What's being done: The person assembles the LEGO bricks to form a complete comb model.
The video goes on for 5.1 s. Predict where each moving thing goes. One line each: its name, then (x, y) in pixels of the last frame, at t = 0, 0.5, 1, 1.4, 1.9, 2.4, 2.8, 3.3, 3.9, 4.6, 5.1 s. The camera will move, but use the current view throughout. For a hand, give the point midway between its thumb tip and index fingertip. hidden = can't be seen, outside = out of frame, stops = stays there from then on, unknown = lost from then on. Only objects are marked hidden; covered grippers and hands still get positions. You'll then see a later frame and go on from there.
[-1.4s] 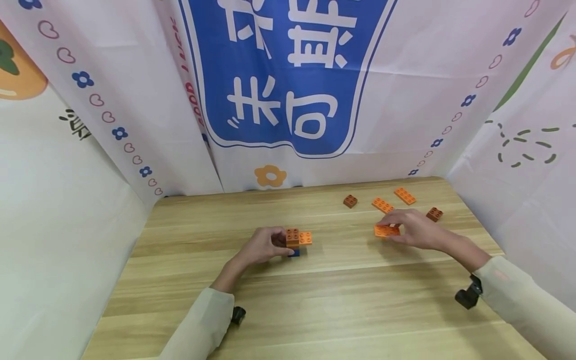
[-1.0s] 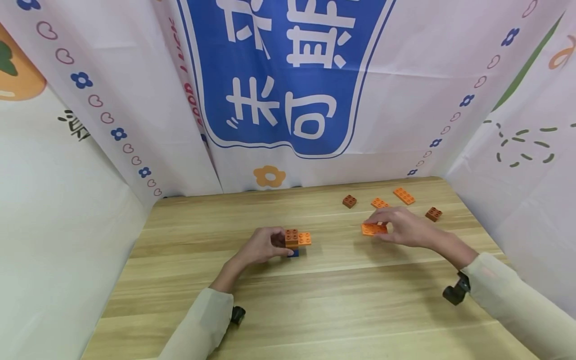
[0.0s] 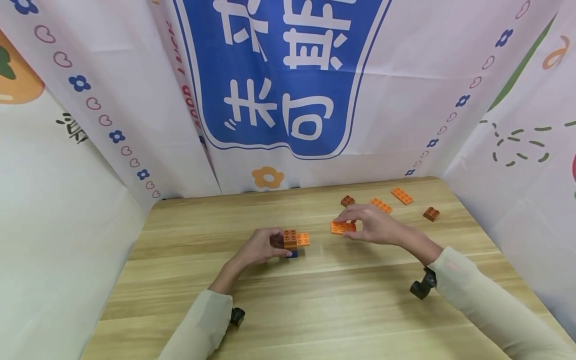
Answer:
flat orange LEGO plate: (343, 227) (330, 229) (320, 231) (311, 231) (302, 231) (297, 232) stops
right hand: (330, 229) (317, 231) (307, 234) (299, 234) (290, 235) (285, 236) (283, 235) (283, 235) (283, 235) (287, 234) (301, 228)

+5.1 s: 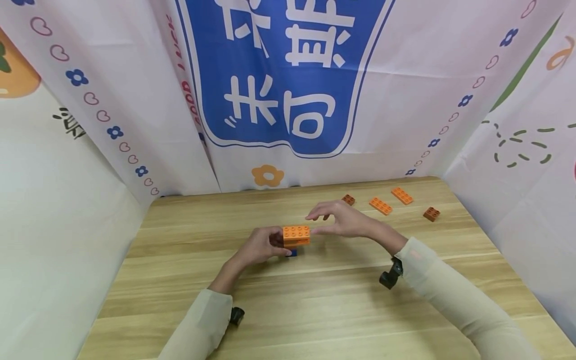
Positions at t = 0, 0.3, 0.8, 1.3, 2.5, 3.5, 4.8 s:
right hand: (301, 227) (310, 222) (321, 217) (331, 210) (339, 202) (338, 204) (334, 209)

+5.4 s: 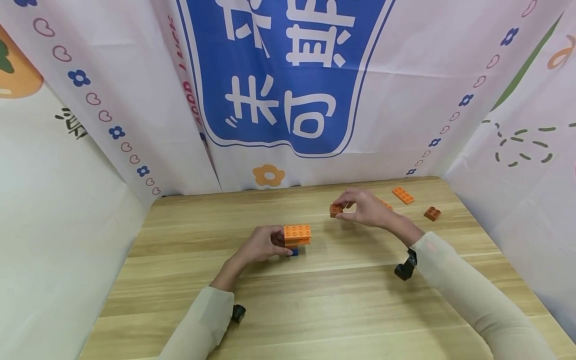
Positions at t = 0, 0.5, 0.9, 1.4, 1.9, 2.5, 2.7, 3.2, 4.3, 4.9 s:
small brown LEGO brick: (336, 210) (329, 214) (321, 217) (309, 219) (299, 223) (292, 227) stops
right hand: (327, 212) (319, 216) (312, 219) (300, 222) (290, 226) (284, 229) stops

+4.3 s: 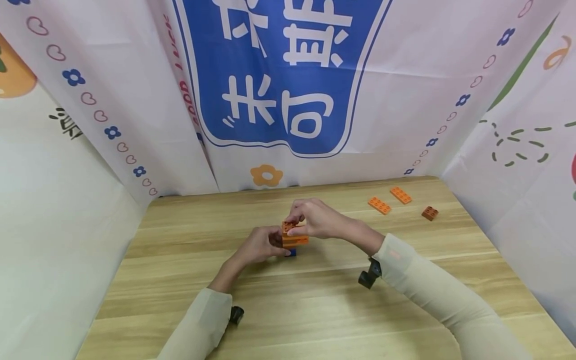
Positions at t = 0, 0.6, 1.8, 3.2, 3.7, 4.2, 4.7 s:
right hand: (279, 229) (278, 230) (277, 231) (319, 213) (336, 214) (351, 211) (360, 208)

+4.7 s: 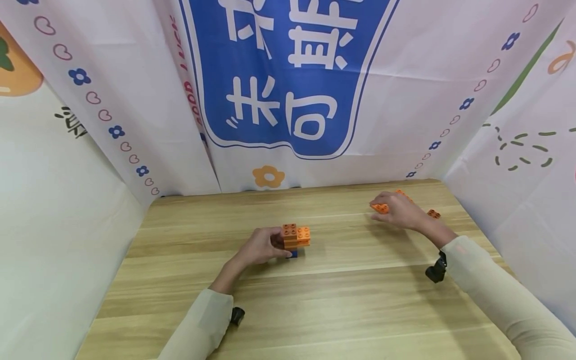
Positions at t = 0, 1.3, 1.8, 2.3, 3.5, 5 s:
flat orange LEGO plate: (382, 207) (382, 208) (380, 210) (375, 214) (344, 214) (311, 222)
right hand: (362, 210) (371, 210) (369, 211) (364, 214) (334, 216) (301, 226)

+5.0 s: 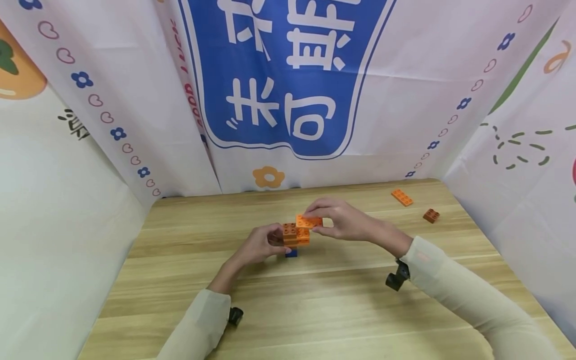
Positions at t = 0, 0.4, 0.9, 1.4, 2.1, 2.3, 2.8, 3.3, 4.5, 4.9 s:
flat orange LEGO plate: (310, 221) (302, 225) (297, 226) stops
right hand: (301, 225) (294, 229) (288, 230) (285, 230) (283, 229) (282, 228) (283, 228) (283, 228) (316, 228) (337, 230)

